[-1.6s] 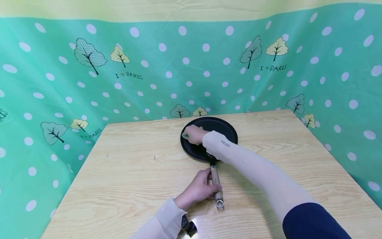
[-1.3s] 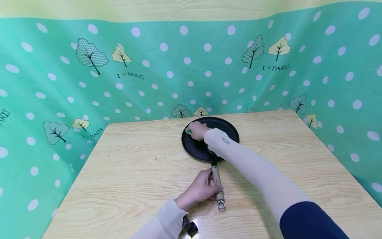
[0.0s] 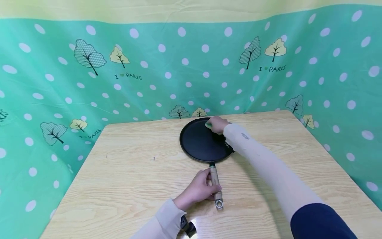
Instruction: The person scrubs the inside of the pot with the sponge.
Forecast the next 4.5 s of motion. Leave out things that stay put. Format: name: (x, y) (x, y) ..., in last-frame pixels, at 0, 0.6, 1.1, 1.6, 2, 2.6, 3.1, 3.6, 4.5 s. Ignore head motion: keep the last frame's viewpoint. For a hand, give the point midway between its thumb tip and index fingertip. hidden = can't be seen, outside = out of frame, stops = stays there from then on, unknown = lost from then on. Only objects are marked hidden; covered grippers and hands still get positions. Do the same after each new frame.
green sponge: (209, 125) (218, 130) (224, 137) (226, 147) (223, 153) (212, 159) (204, 159) (193, 154) (186, 141)
right hand: (207, 126) (216, 130) (222, 137) (225, 146) (222, 155) (208, 160) (199, 160) (189, 154) (185, 142)

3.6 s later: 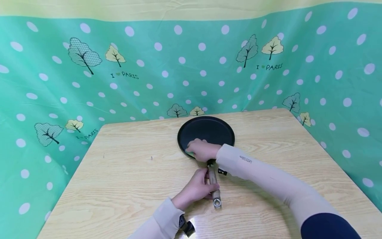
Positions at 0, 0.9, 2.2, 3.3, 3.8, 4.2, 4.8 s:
green sponge: (190, 153) (183, 140) (196, 124) (216, 129) (220, 135) (220, 144) (211, 154)
right hand: (186, 154) (183, 141) (195, 124) (215, 128) (220, 136) (220, 145) (208, 156)

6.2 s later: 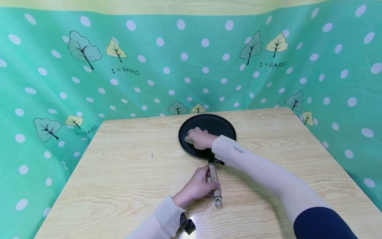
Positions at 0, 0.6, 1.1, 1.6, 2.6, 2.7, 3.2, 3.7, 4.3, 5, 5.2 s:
green sponge: (189, 139) (193, 129) (202, 125) (214, 128) (217, 144) (216, 145) (208, 149) (194, 144) (190, 132) (205, 124) (211, 126)
right hand: (186, 140) (192, 128) (201, 125) (213, 127) (216, 146) (215, 148) (205, 153) (195, 150) (193, 135) (203, 125) (210, 126)

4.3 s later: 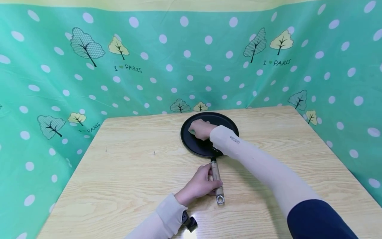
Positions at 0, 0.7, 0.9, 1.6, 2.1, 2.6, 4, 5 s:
green sponge: (192, 131) (208, 123) (213, 125) (222, 139) (216, 147) (203, 149) (206, 128) (215, 141)
right hand: (195, 133) (206, 123) (212, 124) (221, 140) (214, 150) (200, 152) (205, 127) (213, 142)

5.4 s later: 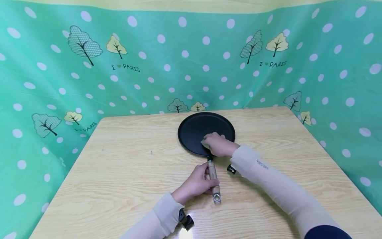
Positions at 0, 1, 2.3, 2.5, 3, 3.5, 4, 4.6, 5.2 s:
green sponge: (205, 143) (196, 132) (211, 142) (207, 144) (200, 139) (205, 133) (213, 132) (211, 138) (198, 142)
right hand: (203, 145) (194, 131) (209, 144) (206, 146) (197, 140) (203, 133) (210, 133) (209, 142) (194, 147)

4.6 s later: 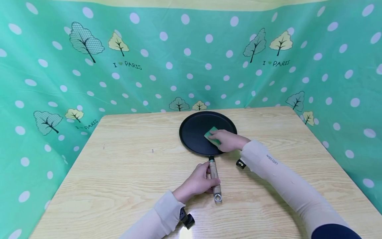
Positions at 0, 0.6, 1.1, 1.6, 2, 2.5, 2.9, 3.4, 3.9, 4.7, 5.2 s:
green sponge: (213, 137) (199, 141) (190, 140) (188, 133) (191, 125) (203, 120) (214, 122) (217, 130) (215, 135) (194, 142) (189, 140)
right hand: (211, 141) (196, 146) (187, 144) (186, 133) (189, 126) (200, 120) (212, 122) (215, 131) (213, 137) (191, 145) (182, 141)

